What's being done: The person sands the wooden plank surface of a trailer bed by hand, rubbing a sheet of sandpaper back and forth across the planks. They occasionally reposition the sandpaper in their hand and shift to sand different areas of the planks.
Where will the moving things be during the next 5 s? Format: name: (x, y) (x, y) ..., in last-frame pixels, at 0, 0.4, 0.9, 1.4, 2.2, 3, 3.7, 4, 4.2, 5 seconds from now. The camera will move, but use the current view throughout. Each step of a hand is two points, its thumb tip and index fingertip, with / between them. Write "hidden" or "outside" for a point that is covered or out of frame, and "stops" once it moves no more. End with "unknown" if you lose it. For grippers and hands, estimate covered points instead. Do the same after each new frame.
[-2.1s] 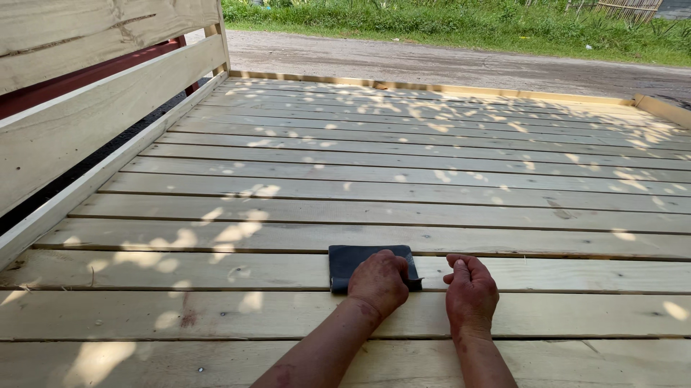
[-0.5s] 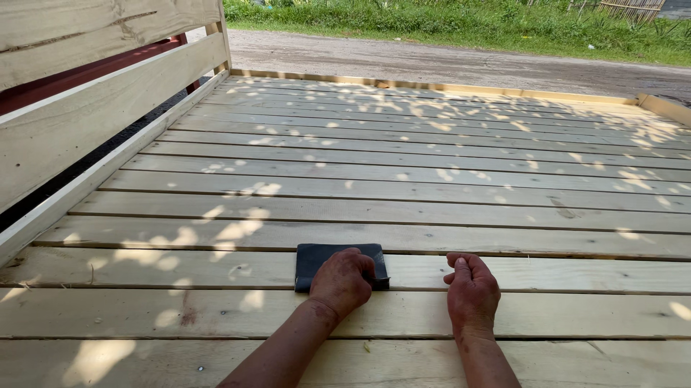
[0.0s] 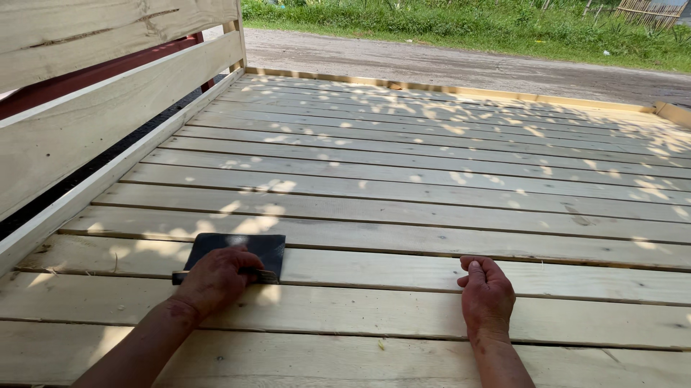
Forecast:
dark folded sandpaper sheet: (233, 259) (303, 256) (253, 249) (209, 247) (200, 250) (127, 248) (150, 245) (244, 233) (148, 229) (245, 224)
left hand: (257, 274)/(263, 268) (320, 276)/(329, 276) (268, 275)/(277, 271) (233, 269)/(234, 266) (216, 267)/(228, 261) (156, 266)/(160, 258) (176, 260)/(179, 254) (264, 247)/(268, 242) (184, 227)/(186, 222) (267, 247)/(268, 243)
right hand: (474, 261)/(461, 260) (476, 260)/(464, 259) (476, 258)/(467, 258) (387, 265)/(395, 240) (327, 255)/(337, 232) (324, 253)/(334, 232) (321, 251)/(332, 230) (347, 255)/(348, 235) (392, 252)/(399, 235) (388, 254)/(394, 237)

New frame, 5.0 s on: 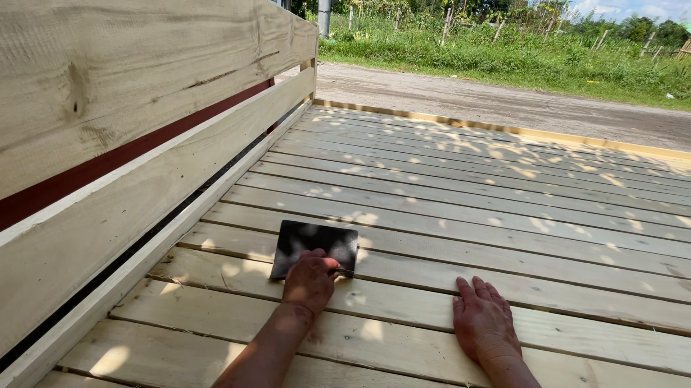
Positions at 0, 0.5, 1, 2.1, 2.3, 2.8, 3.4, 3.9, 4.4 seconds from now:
dark folded sandpaper sheet: (315, 250) (216, 236) (361, 256) (379, 261) (453, 272) (319, 271) (313, 283) (281, 273) (380, 295)
left hand: (334, 276)/(335, 271) (237, 252)/(238, 246) (378, 268)/(384, 266) (401, 280)/(403, 278) (470, 294)/(479, 294) (349, 270)/(347, 268) (330, 291)/(337, 284) (318, 262)/(323, 257) (401, 306)/(409, 302)
right hand: (458, 296)/(463, 278) (461, 296)/(464, 278) (475, 298)/(471, 281) (528, 320)/(524, 298) (522, 321)/(518, 299) (505, 313)/(504, 294) (498, 310)/(498, 295) (499, 311)/(501, 296) (510, 308)/(511, 290)

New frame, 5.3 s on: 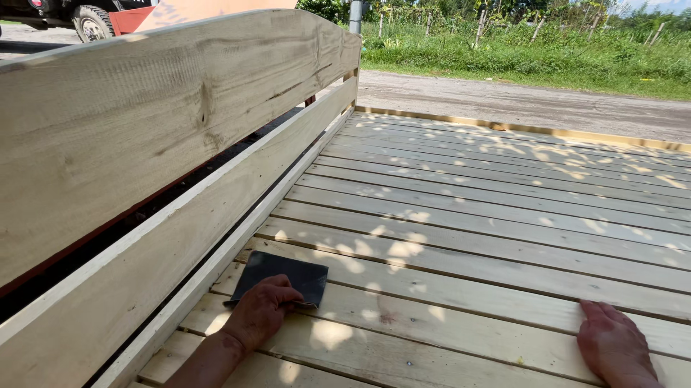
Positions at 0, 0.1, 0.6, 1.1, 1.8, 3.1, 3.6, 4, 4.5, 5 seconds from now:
dark folded sandpaper sheet: (281, 281) (316, 291) (273, 285) (278, 289) (285, 292) (309, 291) (324, 296) (358, 303) (366, 304) (358, 300)
left hand: (301, 308)/(309, 303) (331, 319)/(337, 315) (282, 308)/(294, 308) (287, 313)/(300, 313) (297, 316)/(312, 315) (331, 314)/(335, 313) (352, 322)/(358, 323) (378, 333)/(386, 336) (386, 338)/(396, 342) (373, 341)/(378, 343)
right hand: (581, 312)/(581, 293) (556, 313)/(557, 292) (521, 311)/(519, 291) (527, 312)/(523, 294) (521, 311)/(518, 295) (507, 305)/(505, 288) (504, 307)/(502, 288) (504, 306)/(504, 287) (506, 307)/(506, 288) (510, 307)/(509, 289)

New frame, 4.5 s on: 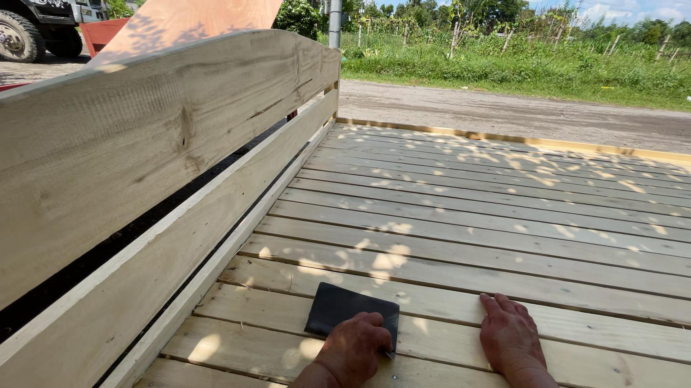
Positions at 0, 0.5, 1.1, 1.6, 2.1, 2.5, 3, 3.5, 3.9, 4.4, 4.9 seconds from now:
dark folded sandpaper sheet: (353, 317) (345, 314) (349, 314) (328, 312) (277, 304) (297, 308) (318, 313) (394, 318) (269, 299) (249, 300) (365, 315)
left hand: (373, 350)/(384, 353) (361, 354)/(365, 356) (367, 349)/(377, 352) (355, 344)/(363, 347) (299, 329)/(311, 329) (315, 334)/(324, 336) (340, 342)/(348, 344) (415, 336)/(421, 336) (302, 290)/(304, 287) (286, 291)/(287, 288) (386, 334)/(392, 337)
right hand: (488, 313)/(487, 294) (491, 313)/(490, 294) (493, 311)/(492, 293) (493, 312)/(491, 294) (494, 312)/(492, 294) (494, 313)/(491, 295) (493, 312)/(490, 294) (493, 313)/(491, 295) (491, 313)/(490, 294) (489, 311)/(488, 293) (506, 322)/(498, 307)

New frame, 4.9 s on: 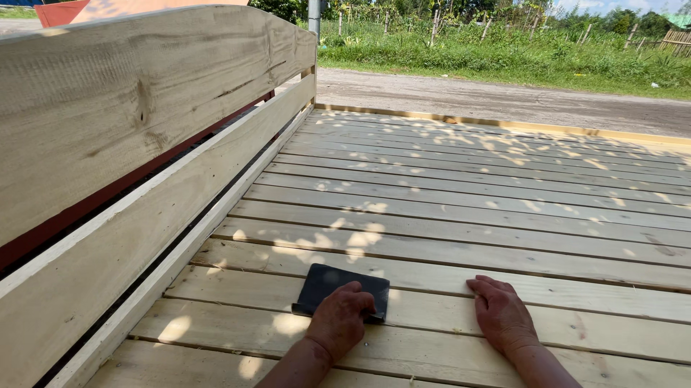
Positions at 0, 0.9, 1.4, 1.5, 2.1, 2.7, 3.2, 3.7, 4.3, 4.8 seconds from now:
dark folded sandpaper sheet: (343, 293) (359, 299) (373, 298) (387, 299) (392, 300) (374, 297) (398, 300) (414, 301) (383, 295) (379, 294)
left hand: (364, 311)/(369, 313) (381, 327)/(395, 327) (397, 327)/(414, 327) (412, 336)/(427, 334) (415, 329)/(433, 327) (394, 321)/(415, 319) (416, 324)/(439, 325) (429, 324)/(451, 327) (396, 321)/(417, 321) (392, 321)/(413, 319)
right hand: (479, 294)/(472, 282) (557, 327)/(558, 312) (553, 326)/(552, 310) (551, 325)/(552, 310) (552, 323)/(547, 308) stops

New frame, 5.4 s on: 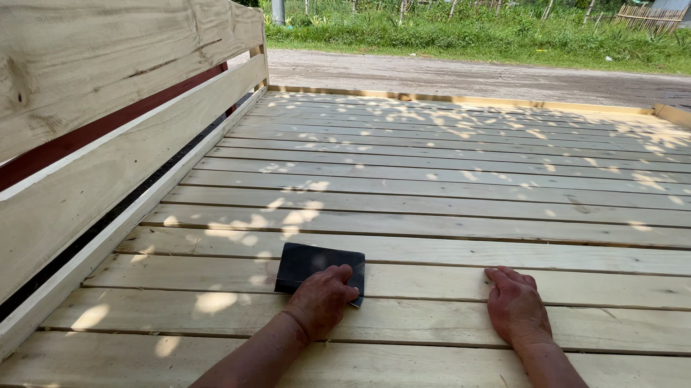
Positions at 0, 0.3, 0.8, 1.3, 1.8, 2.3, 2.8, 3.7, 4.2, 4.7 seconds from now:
dark folded sandpaper sheet: (321, 273) (238, 270) (249, 265) (415, 267) (343, 270) (289, 268) (253, 270) (284, 274) stops
left hand: (339, 299)/(351, 299) (250, 295)/(275, 288) (265, 289)/(284, 288) (447, 304)/(448, 305) (366, 293)/(374, 298) (306, 292)/(319, 294) (264, 293)/(281, 294) (312, 298)/(316, 296) (315, 294)/(317, 288) (310, 279)/(306, 277)

